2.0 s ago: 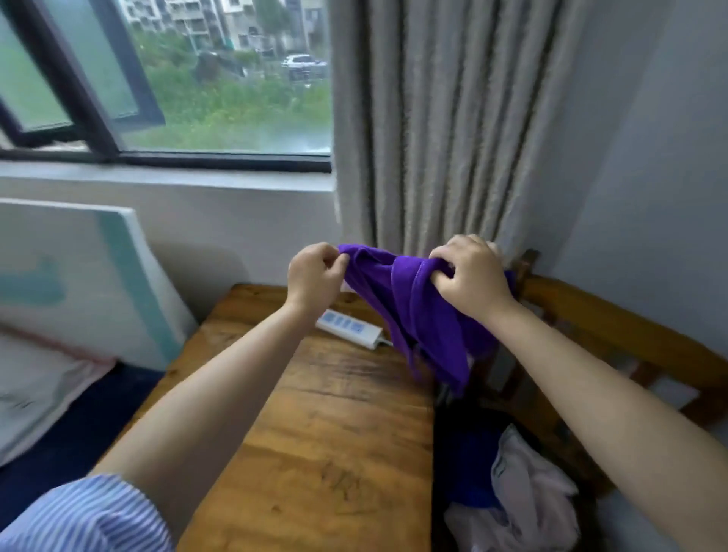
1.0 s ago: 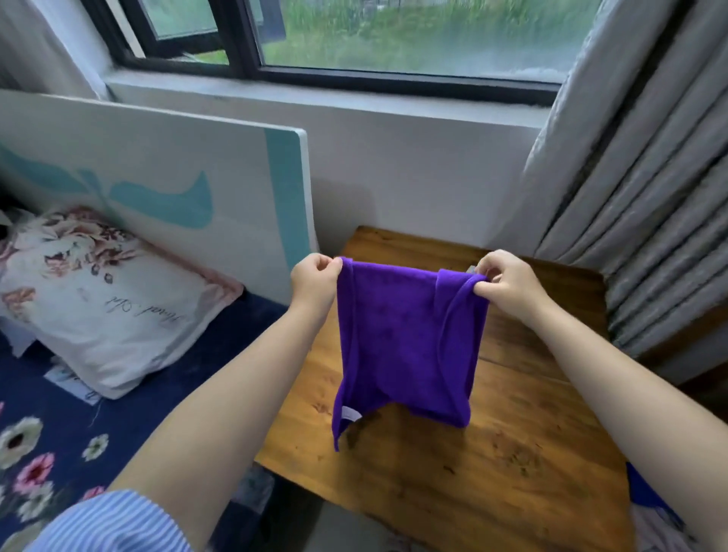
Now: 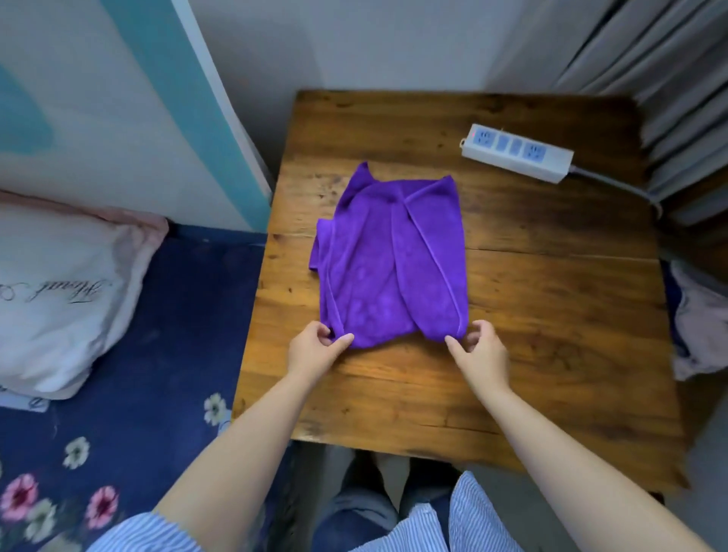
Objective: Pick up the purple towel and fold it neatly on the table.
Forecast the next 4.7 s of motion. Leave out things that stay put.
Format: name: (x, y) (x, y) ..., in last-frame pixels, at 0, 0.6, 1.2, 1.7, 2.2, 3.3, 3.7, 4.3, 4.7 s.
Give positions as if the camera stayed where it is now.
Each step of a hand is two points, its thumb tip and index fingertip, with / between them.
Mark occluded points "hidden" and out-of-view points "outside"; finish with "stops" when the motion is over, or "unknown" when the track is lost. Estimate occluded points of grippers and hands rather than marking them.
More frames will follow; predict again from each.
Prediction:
purple towel: (392, 259) (393, 263) (396, 246) (405, 256) (410, 143) (383, 323) (389, 329) (392, 313) (373, 292)
left hand: (350, 337)/(332, 339) (312, 312)/(315, 315) (277, 257)/(286, 254) (275, 255)/(282, 266) outside (271, 395)/(270, 390) (321, 296)/(316, 294) (350, 227)/(350, 225) (283, 222)/(287, 227)
right hand: (449, 339)/(468, 328) (485, 333)/(482, 330) (567, 252)/(554, 251) (601, 232)/(588, 226) outside (490, 411)/(485, 420) (485, 294)/(481, 301) (496, 253)/(489, 258) (455, 218)/(454, 221)

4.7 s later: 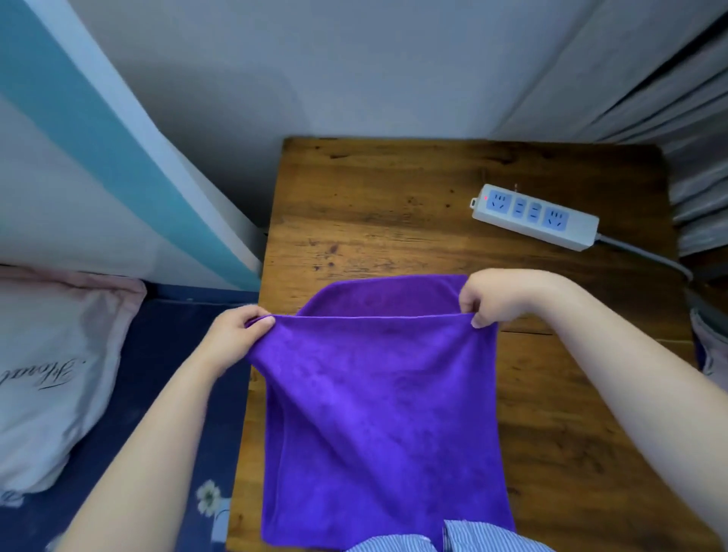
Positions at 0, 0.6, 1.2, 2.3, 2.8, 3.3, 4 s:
purple towel: (381, 410) (370, 408) (371, 398) (373, 388) (423, 335) (543, 210) (466, 248)
left hand: (270, 318)/(276, 329) (292, 328)/(284, 333) (288, 297)/(275, 300) (282, 273)/(260, 276) (273, 211)/(274, 202) (192, 65)/(194, 81) (191, 56)/(217, 66)
right hand: (471, 319)/(471, 325) (442, 298)/(442, 300) (458, 289)/(461, 294) (486, 279)/(491, 283) (657, 230)/(626, 215) outside outside

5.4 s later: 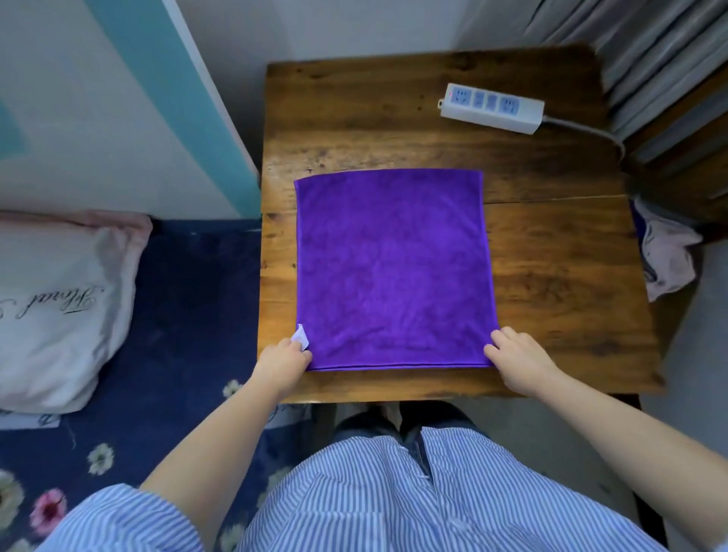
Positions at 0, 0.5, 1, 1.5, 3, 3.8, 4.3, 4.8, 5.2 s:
purple towel: (394, 271) (396, 271) (395, 273) (395, 273) (403, 247) (400, 259) stops
left hand: (294, 358)/(301, 351) (320, 370)/(328, 359) (325, 253)/(321, 254) (331, 197)/(316, 176) (295, 267)/(298, 268) (300, 314)/(311, 305) (359, 233)/(356, 223) (333, 218)/(312, 203) (371, 223)/(358, 204)
right hand: (531, 401)/(512, 376) (489, 402)/(471, 378) (458, 251)/(456, 248) (434, 194)/(427, 183) (519, 236)/(511, 235) (523, 322)/(510, 305) (399, 249)/(397, 245) (458, 200)/(466, 186) (494, 245)/(513, 243)

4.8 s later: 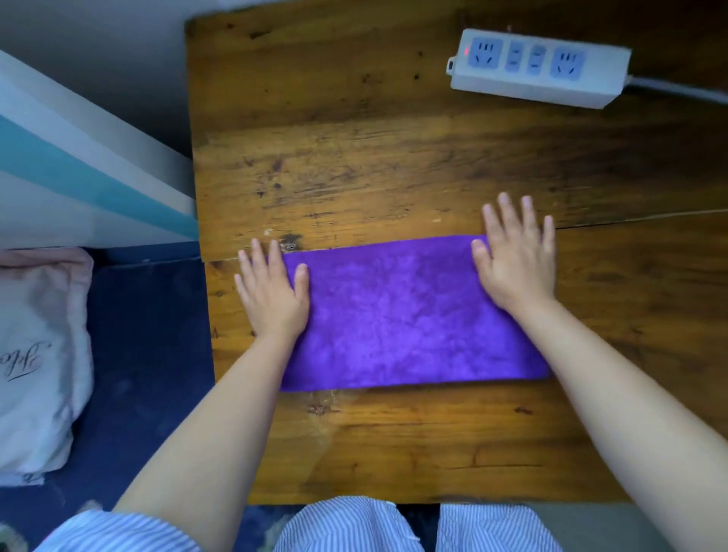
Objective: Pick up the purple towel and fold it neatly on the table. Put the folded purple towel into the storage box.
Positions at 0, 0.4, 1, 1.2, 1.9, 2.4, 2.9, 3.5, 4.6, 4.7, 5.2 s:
purple towel: (400, 313) (400, 313) (425, 320) (414, 312) (414, 303) (399, 299) (407, 320) (399, 305) (388, 303) (394, 312) outside
left hand: (297, 263)/(267, 238) (347, 275)/(329, 241) (496, 265)/(501, 252) (484, 254)/(517, 259) (364, 251)/(383, 246) (292, 314)/(301, 314) (338, 297)/(317, 269) (339, 308)/(291, 280) (404, 406)/(393, 371) (427, 430)/(395, 379) outside
right hand: (476, 238)/(489, 200) (530, 313)/(558, 291) (505, 360)/(515, 357) (506, 362)/(519, 355) (479, 377)/(474, 364) (400, 405)/(394, 402) (411, 263)/(393, 236) (403, 216)/(401, 192) (470, 342)/(463, 338) (481, 364)/(470, 353) outside

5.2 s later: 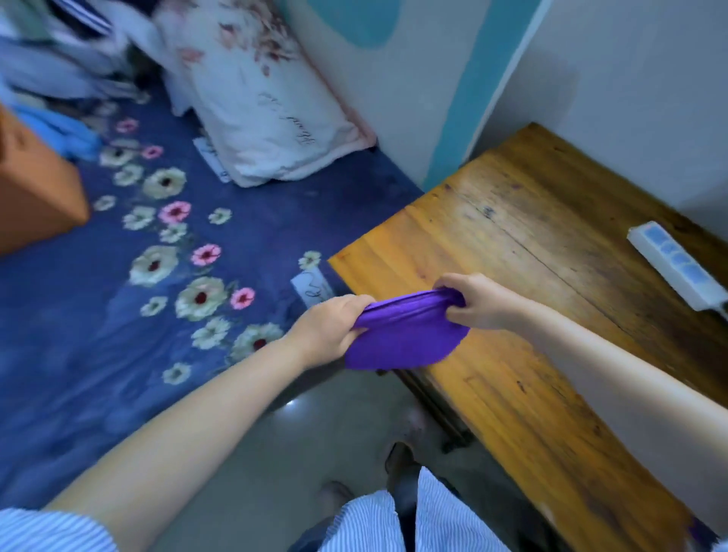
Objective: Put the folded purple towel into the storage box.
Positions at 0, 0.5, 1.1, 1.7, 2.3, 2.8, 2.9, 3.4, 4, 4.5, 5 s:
purple towel: (406, 331) (1, 403) outside outside outside outside outside outside outside outside outside
left hand: (364, 319)/(375, 296) (49, 426)/outside outside outside outside outside outside outside outside outside outside
right hand: (443, 312)/(431, 298) (110, 292)/(70, 288) outside outside outside outside outside outside outside outside outside

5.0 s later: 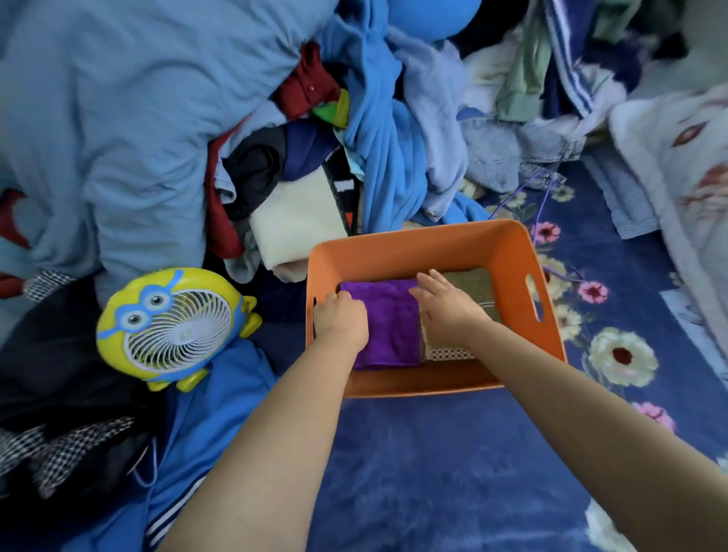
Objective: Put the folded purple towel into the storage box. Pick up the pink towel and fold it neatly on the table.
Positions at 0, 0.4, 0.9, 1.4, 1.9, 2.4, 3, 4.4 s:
left hand: (349, 317)/(352, 306) (383, 357)/(370, 313) unknown
right hand: (423, 303)/(408, 280) (557, 349)/(530, 304) unknown

